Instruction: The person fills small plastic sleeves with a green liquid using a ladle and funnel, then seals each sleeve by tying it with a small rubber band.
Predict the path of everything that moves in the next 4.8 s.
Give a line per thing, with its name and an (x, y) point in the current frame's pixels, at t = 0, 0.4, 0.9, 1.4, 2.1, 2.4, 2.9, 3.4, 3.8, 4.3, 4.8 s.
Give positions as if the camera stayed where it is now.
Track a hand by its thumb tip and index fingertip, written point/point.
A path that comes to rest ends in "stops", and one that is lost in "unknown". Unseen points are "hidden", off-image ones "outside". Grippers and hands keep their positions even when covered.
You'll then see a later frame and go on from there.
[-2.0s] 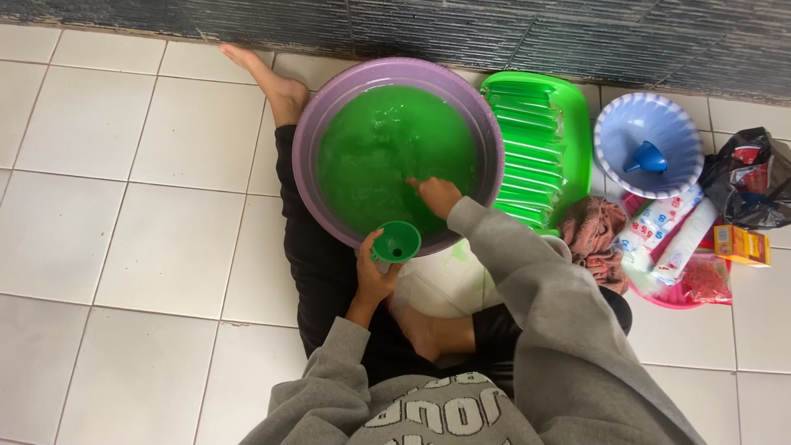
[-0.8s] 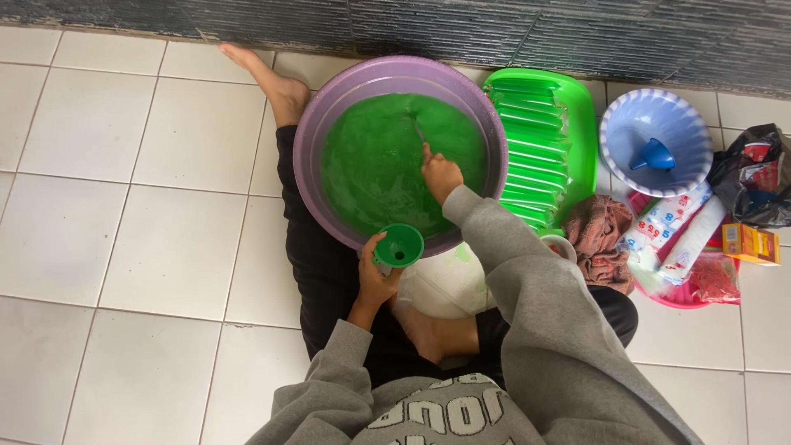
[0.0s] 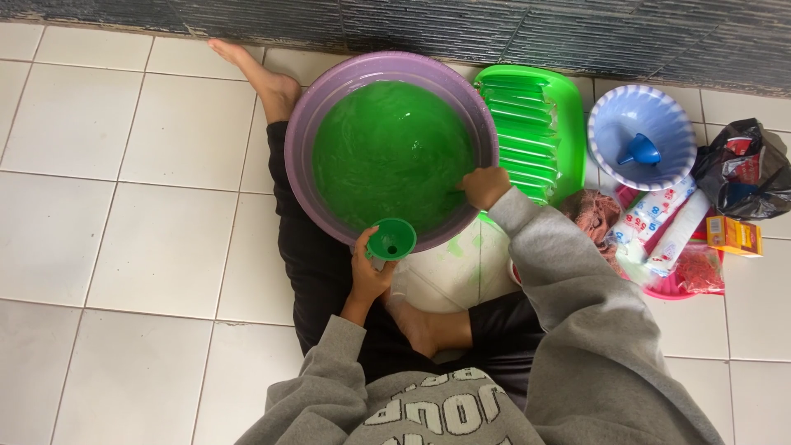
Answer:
metal ladle: (455, 188) (455, 138) (434, 148) (425, 202) (464, 165) (459, 133) (451, 163) (443, 193) (432, 202) (440, 191) (468, 184)
right hand: (467, 189)/(470, 195) (465, 160)/(465, 147) (451, 184)/(443, 162) (447, 226)/(440, 214) (467, 173)/(478, 183) (473, 152)/(468, 138) (480, 174)/(479, 184) (448, 225)/(452, 228) (427, 210)/(413, 203) (436, 186)/(429, 186) (463, 179)/(458, 176)

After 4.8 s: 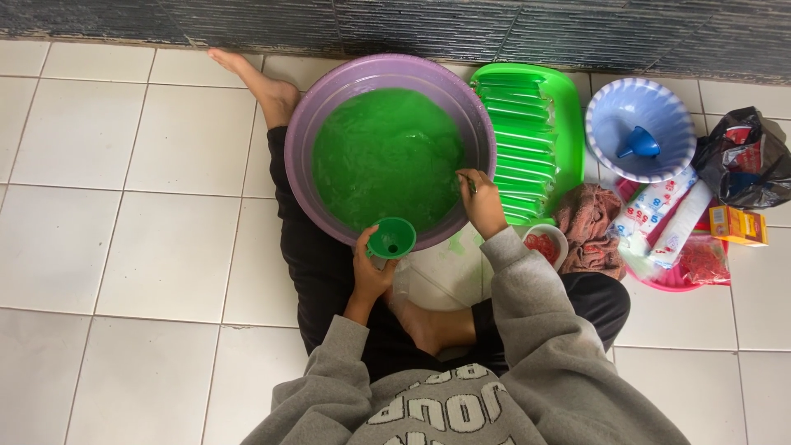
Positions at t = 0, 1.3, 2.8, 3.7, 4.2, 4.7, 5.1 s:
metal ladle: (466, 182) (463, 183) (540, 227) (475, 193) (497, 174) (553, 161) (552, 197)
green funnel: (391, 239) (418, 235) (434, 191) (421, 190) (422, 196) (433, 206) (436, 209)
clear plastic sleeve: hidden (413, 264) (429, 238) (425, 240) (423, 245) (425, 253) (435, 246)
left hand: (398, 253)/(371, 226) (419, 250)/(398, 217) (427, 206)/(405, 156) (426, 213)/(398, 154) (427, 218)/(405, 160) (437, 235)/(419, 175) (440, 225)/(417, 169)
right hand: (461, 177)/(456, 174) (497, 171)/(486, 180) (617, 300)/(593, 293) (469, 191)/(470, 196) (541, 164)/(529, 175) (633, 143)/(614, 162) (636, 177)/(616, 200)

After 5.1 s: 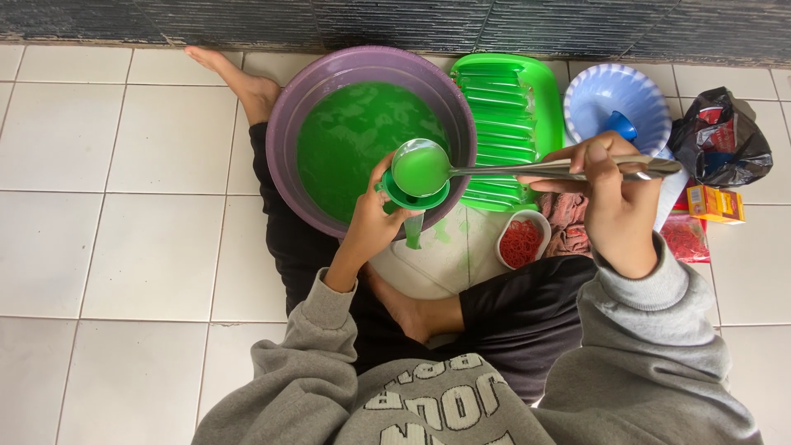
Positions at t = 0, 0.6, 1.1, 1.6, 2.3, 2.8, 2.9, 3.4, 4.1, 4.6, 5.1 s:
metal ladle: (519, 171) (533, 181) (532, 189) (532, 188) (517, 209) (514, 211) (503, 221) (562, 201) (451, 285) stops
green funnel: (414, 193) (413, 195) (413, 197) (414, 194) (409, 192) (408, 187) (405, 187) (428, 210) (446, 229) (449, 227) (484, 220)
clear plastic sleeve: (414, 230) (413, 232) (413, 233) (413, 233) (411, 232) (408, 230) (408, 230) hidden hidden hidden (452, 243)
left hand: (419, 209)/(393, 154) (413, 211)/(390, 155) (413, 212)/(388, 157) (409, 211)/(388, 158) (411, 211)/(381, 158) (408, 209)/(381, 158) (411, 205)/(379, 153) (425, 220)/(400, 169) (444, 225)/(438, 181) (435, 235)/(436, 198) (455, 240)/(451, 212)
right hand: (596, 146)/(579, 170) (629, 172)/(599, 196) (623, 192)/(595, 210) (630, 200)/(599, 216) (605, 268)/(580, 263) (582, 280)/(579, 275) (561, 272)/(561, 281) (623, 232)/(602, 233) (440, 309)/(453, 284) (493, 249)/(504, 243) (509, 239)/(506, 236)

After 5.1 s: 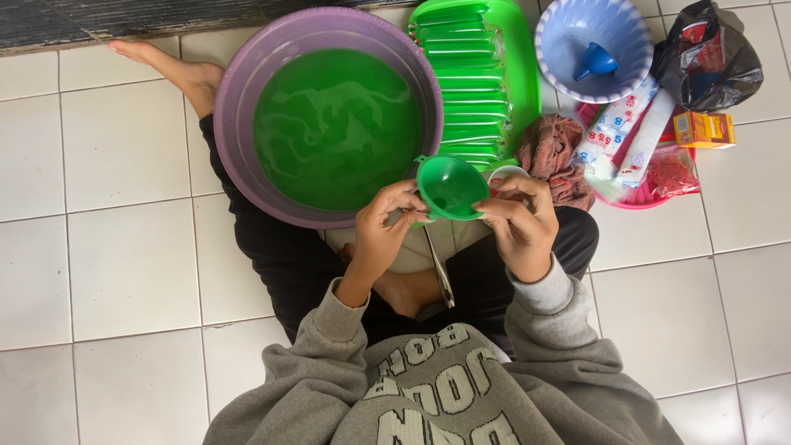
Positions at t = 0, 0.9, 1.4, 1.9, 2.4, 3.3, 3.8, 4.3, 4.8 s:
green funnel: (452, 188) (456, 223) (451, 219) stops
clear plastic sleeve: (424, 216) (427, 193) (420, 211) (409, 227) (411, 235) (430, 202) (428, 209) (432, 225) (424, 230)
left hand: (427, 212)/(417, 183) (429, 188)/(415, 159) (432, 197)/(423, 169) (416, 223)/(407, 216) (426, 211)/(405, 208) (438, 182)/(424, 194) (439, 198)/(422, 204) (431, 198)/(414, 213) (415, 191)/(404, 208)
right hand: (480, 205)/(476, 203) (456, 200)/(452, 192) (426, 201)/(427, 198) (408, 215)/(410, 214) (420, 194)/(402, 186) (413, 213)/(442, 185) (432, 214)/(433, 202) (422, 232)/(428, 207) (416, 232)/(418, 209)

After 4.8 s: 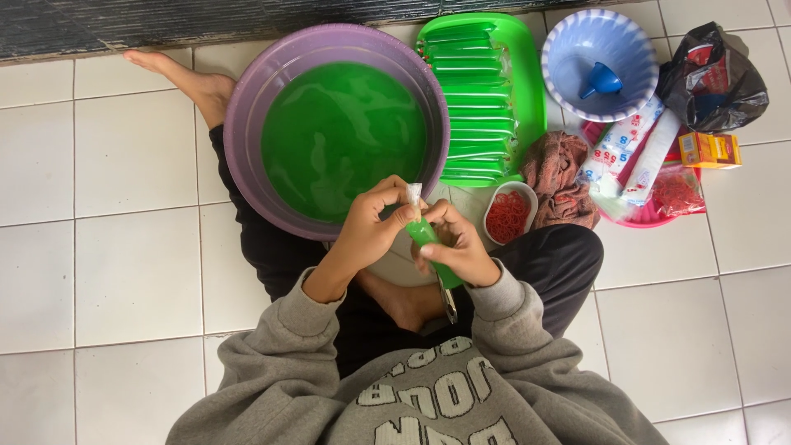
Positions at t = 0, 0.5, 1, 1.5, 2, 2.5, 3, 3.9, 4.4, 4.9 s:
clear plastic sleeve: (430, 247) (427, 248) (429, 252) (428, 250) (427, 248) (460, 255) (481, 219) (478, 226) (482, 231) (457, 241)
left hand: (422, 209)/(411, 225) (410, 201)/(410, 218) (415, 208)/(416, 223) (414, 204)/(417, 223) (413, 202)/(414, 221) (462, 221)/(460, 235) (503, 187)/(493, 197) (495, 187)/(490, 194) (495, 191)/(492, 198) (468, 196)/(466, 201)
right hand: (421, 248)/(424, 225) (432, 272)/(415, 221) (445, 225)/(409, 220) (438, 226)/(403, 246) (436, 226)/(400, 242) (464, 247)/(430, 250) (517, 193)/(519, 193) (507, 194)/(512, 196) (498, 190)/(505, 191) (486, 203)/(485, 198)

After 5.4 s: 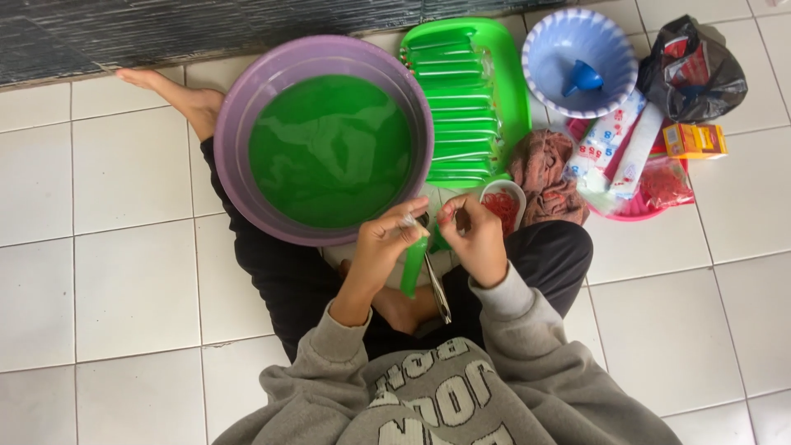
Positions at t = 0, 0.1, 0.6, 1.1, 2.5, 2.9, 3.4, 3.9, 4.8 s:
clear plastic sleeve: (413, 261) (417, 267) (406, 267) (403, 258) (428, 308) (430, 247) (405, 241) (412, 293) (384, 194)
small red rubber band: (442, 218) (429, 228) (418, 233) (417, 198) hidden (414, 238) hidden hidden (374, 227)
left hand: (424, 230)/(426, 233) (428, 236)/(430, 239) (406, 230)/(408, 235) (392, 210)/(396, 208) (435, 259)/(428, 263) (417, 214)/(422, 228) (399, 222)/(401, 233) (421, 245)/(416, 254) (373, 216)/(369, 215)
right hand: (439, 213)/(444, 213) (435, 217)/(438, 217) (435, 220)/(434, 221) (460, 170)/(455, 180) (418, 238)/(423, 234) (444, 309)/(450, 286) (485, 253)/(492, 248) (429, 217)/(441, 221) (398, 241)/(391, 225)

